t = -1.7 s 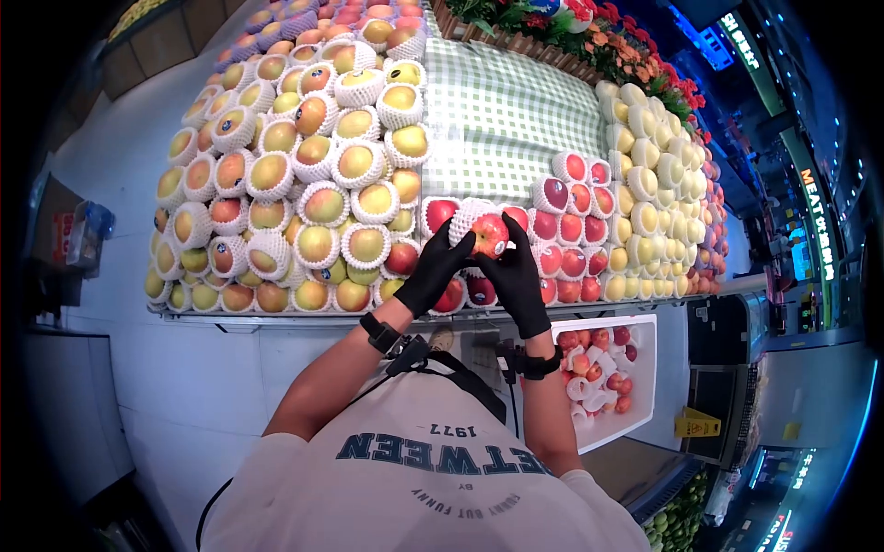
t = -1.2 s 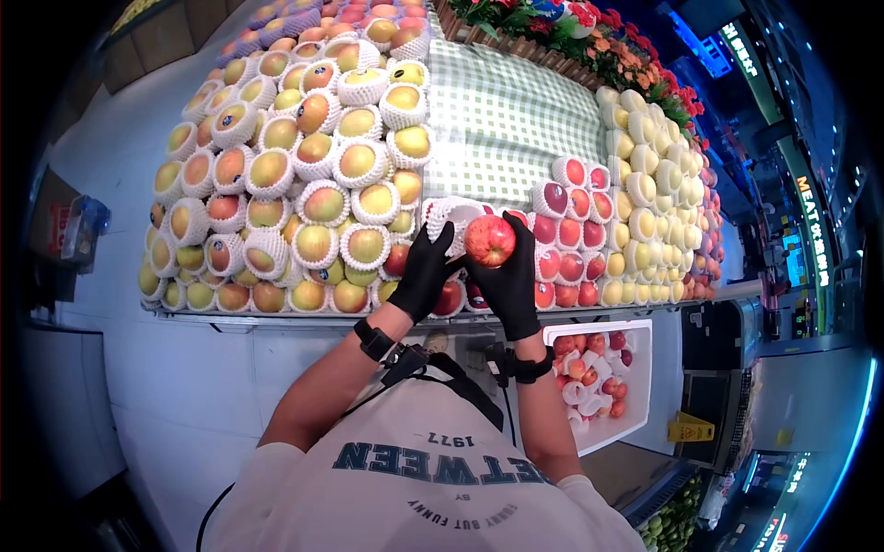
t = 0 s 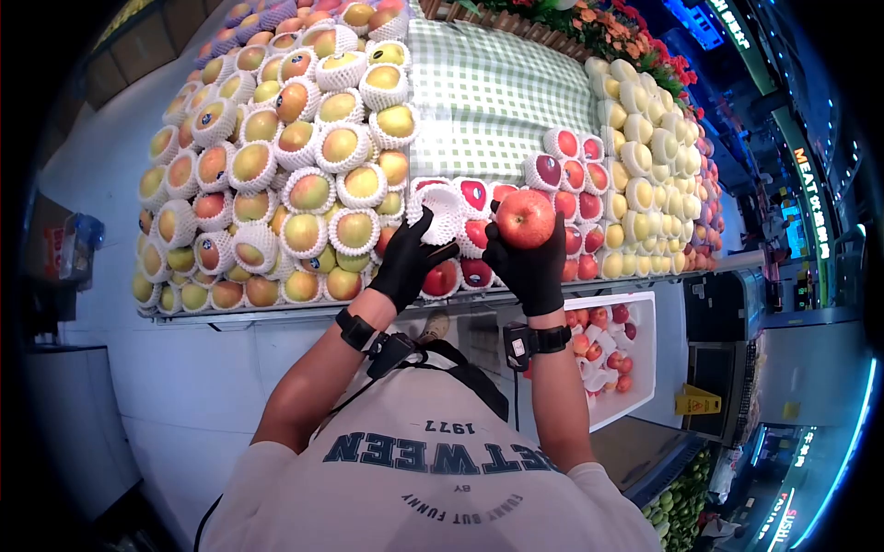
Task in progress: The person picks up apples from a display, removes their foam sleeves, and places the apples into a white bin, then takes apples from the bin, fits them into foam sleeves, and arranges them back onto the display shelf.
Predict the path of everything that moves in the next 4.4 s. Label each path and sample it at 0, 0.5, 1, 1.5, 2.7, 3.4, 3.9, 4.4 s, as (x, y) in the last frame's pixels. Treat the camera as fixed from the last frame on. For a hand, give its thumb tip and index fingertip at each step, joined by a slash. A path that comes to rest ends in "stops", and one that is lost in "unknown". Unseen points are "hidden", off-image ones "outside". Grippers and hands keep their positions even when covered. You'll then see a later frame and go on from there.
red-orange apple: (525, 218) (507, 244) (565, 287) (591, 344) (567, 388) (540, 393) (540, 393) hidden
white foam sleeve: (438, 214) (459, 236) (534, 277) (575, 342) (559, 404) hidden hidden hidden
left hand: (450, 235)/(438, 213) (455, 248)/(460, 232) (529, 276)/(534, 272) (574, 350)/(571, 340) (554, 324)/(553, 330) (558, 326)/(557, 331) (544, 323)/(544, 327) (501, 279)/(504, 288)
right hand: (494, 231)/(526, 208) (521, 249)/(502, 231) (571, 292)/(559, 277) (600, 347)/(588, 335) (565, 398)/(569, 385) (548, 396)/(550, 387) (555, 386)/(561, 379) (566, 352)/(566, 354)

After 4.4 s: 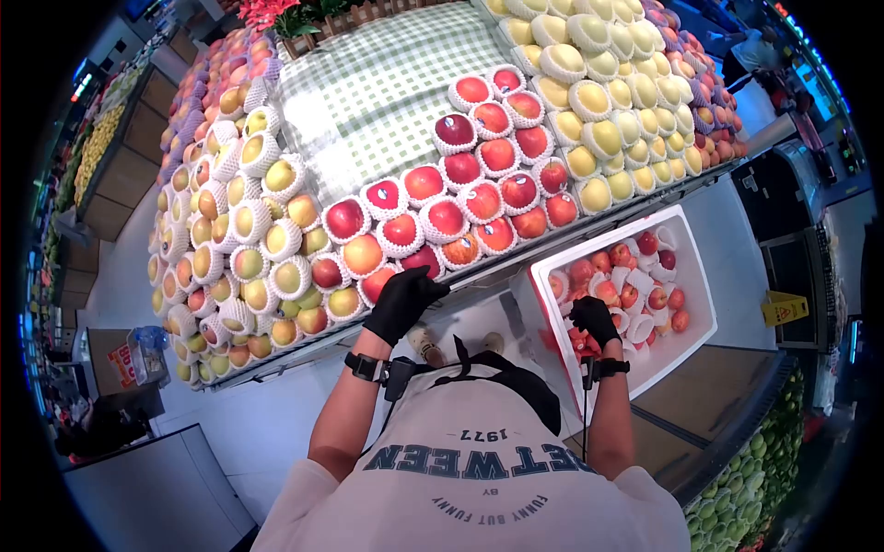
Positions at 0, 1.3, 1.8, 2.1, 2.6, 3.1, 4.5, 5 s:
dark red apple: (454, 131) (444, 123) (351, 197) (346, 212) (340, 237) (318, 248) (416, 242) (504, 270)
white foam sleeve: (453, 135) (440, 128) (346, 198) (338, 211) (333, 230) (330, 237) (372, 249) (449, 258)
left hand: (422, 272)/(427, 280) (324, 261)/(316, 266) (349, 217)/(351, 195) (338, 219)/(344, 203) (327, 231)/(342, 223) (353, 266)/(339, 237) (362, 264)/(376, 256) (438, 267)/(441, 246)
right hand: (573, 313)/(574, 316) (436, 137)/(446, 110) (359, 217)/(359, 172) (354, 233)/(368, 188) (354, 257)/(357, 210) (340, 263)/(340, 215) (458, 234)/(439, 225) (525, 269)/(508, 252)

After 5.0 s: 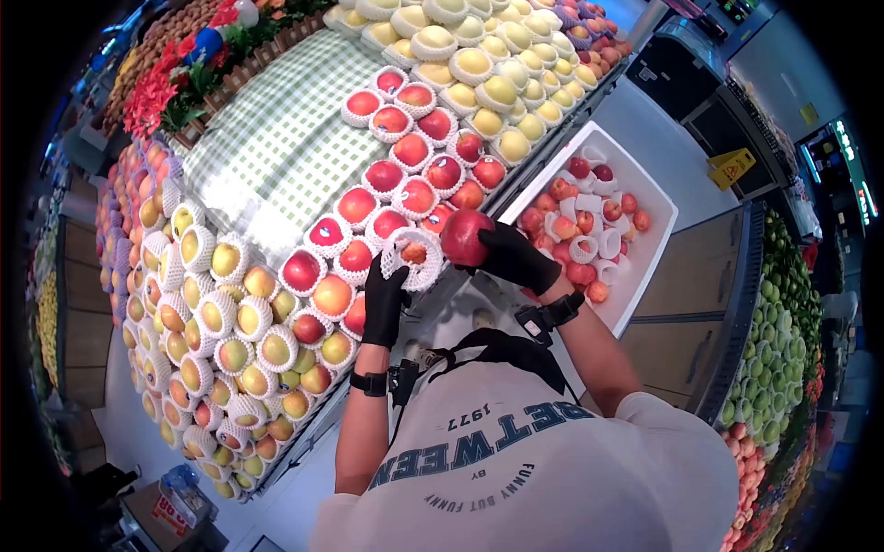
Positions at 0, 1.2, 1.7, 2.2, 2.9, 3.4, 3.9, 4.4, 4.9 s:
dark red apple: (467, 237) (643, 227) hidden hidden hidden (616, 252) stops
left hand: (406, 270)/(399, 252) (516, 255)/(511, 245) (512, 263)/(508, 255) (510, 263)/(505, 257) (463, 284)/(465, 277) (377, 304)/(394, 316) (311, 303)/(324, 325) (322, 289)/(321, 292) (320, 300)/(326, 301)
right hand: (484, 230)/(461, 226) (626, 233)/(644, 230) (616, 236)/(618, 238) (617, 237)/(619, 242) (620, 245)/(624, 240) (567, 239)/(573, 247) (455, 143)/(462, 142) (358, 124)/(351, 87) (346, 122)/(344, 91)

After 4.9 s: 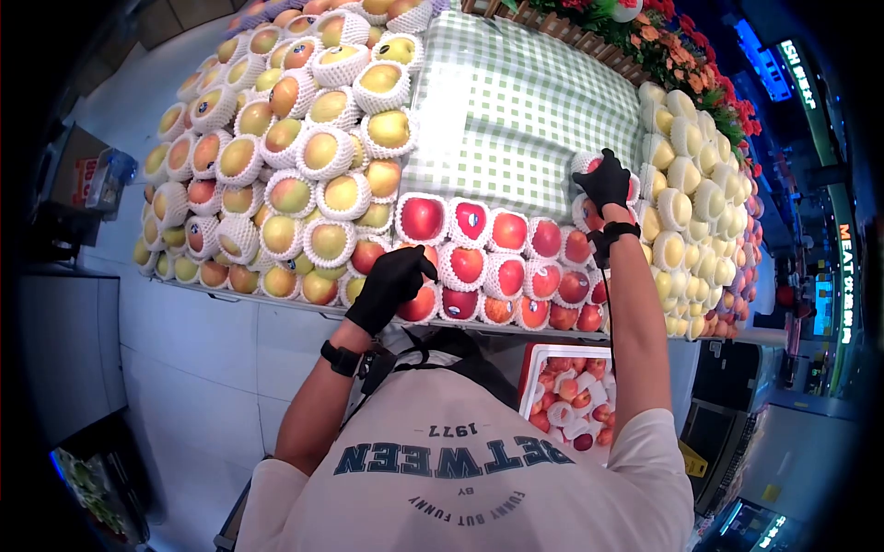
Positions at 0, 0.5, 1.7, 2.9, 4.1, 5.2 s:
red apple: (594, 166) (580, 179) (451, 268) (427, 262) (588, 381) (600, 384)
white foam sleeve: (586, 166) (571, 174) (442, 251) (409, 230) (546, 354) (596, 375)
left hand: (421, 272)/(425, 279) (403, 274)/(409, 271) (417, 257)/(433, 245) (401, 248)/(410, 237) (546, 351)/(540, 349) (556, 385)/(554, 375)
right hand: (577, 174)/(603, 155) (559, 174)/(582, 161) (423, 288)/(474, 239) (400, 281)/(442, 243) (602, 384)/(591, 370) (586, 386)/(610, 382)

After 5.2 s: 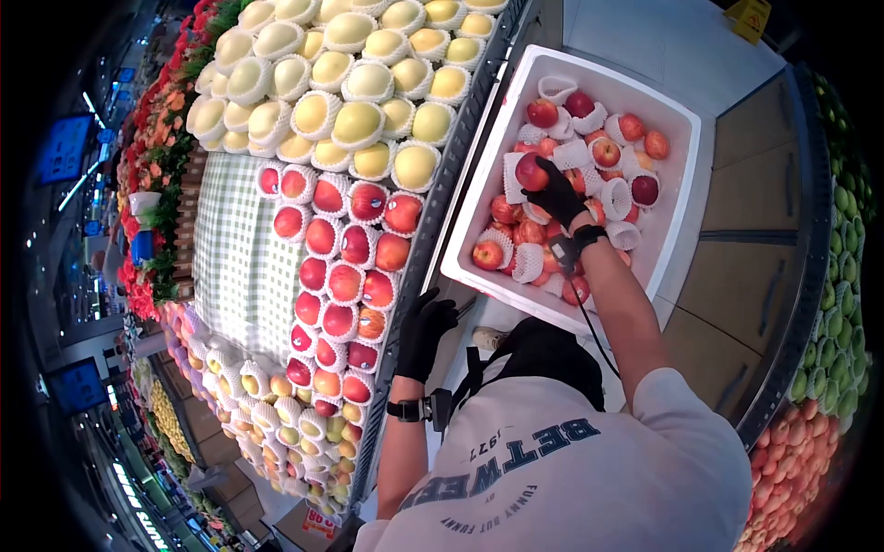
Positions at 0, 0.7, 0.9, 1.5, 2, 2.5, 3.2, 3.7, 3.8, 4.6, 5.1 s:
red-yellow apple: (287, 222) (287, 222) (287, 222) (287, 222) (287, 222) (287, 222) (264, 252) (281, 369) (282, 378) (287, 396) (283, 416)
white foam sleeve: (289, 226) (289, 226) (289, 226) (289, 226) (289, 226) (289, 226) (266, 258) (278, 372) (280, 380) (285, 400) (275, 415)
left hand: (435, 306)/(438, 291) (414, 339)/(418, 327) (409, 349)/(414, 337) (371, 367)/(378, 355) (326, 388)/(331, 402) (317, 396)/(320, 398) (299, 404)/(307, 401) (283, 406)/(287, 391) (285, 405)/(288, 392) (301, 416)/(292, 399) (285, 439)/(269, 416)
right hand: (527, 195)/(532, 157) (501, 178)/(529, 167) (501, 178)/(533, 164) (531, 188)/(547, 173) (478, 243)/(481, 241) (287, 245)/(270, 222) (276, 270)/(248, 250) (290, 389)/(261, 359) (293, 394)/(263, 364) (293, 421)/(271, 390) (297, 424)/(264, 403)

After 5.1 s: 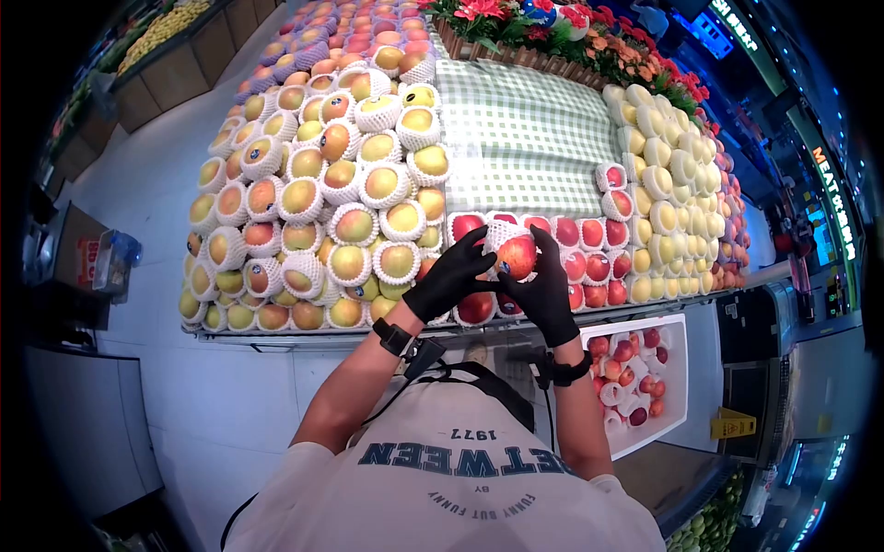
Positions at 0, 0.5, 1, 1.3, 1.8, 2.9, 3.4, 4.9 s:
red-yellow apple: (517, 255) (509, 254) (505, 261) (520, 261) (542, 273) (618, 329) (646, 381) (602, 415)
white foam sleeve: (503, 239) (499, 238) (482, 236) (476, 236) (500, 258) (596, 307) (637, 365) (593, 413)
left hand: (498, 267)/(499, 230) (485, 242)/(487, 240) (466, 233)/(465, 230) (480, 256)/(461, 238) (521, 285)/(520, 260) (582, 309)/(591, 307) (609, 338)/(611, 337) (568, 345)/(568, 345)
right hand: (503, 274)/(532, 230) (494, 269)/(526, 236) (490, 273)/(519, 241) (515, 276)/(535, 244) (533, 290)/(557, 255) (629, 333)/(614, 319) (651, 383)/(644, 376) (602, 423)/(599, 406)

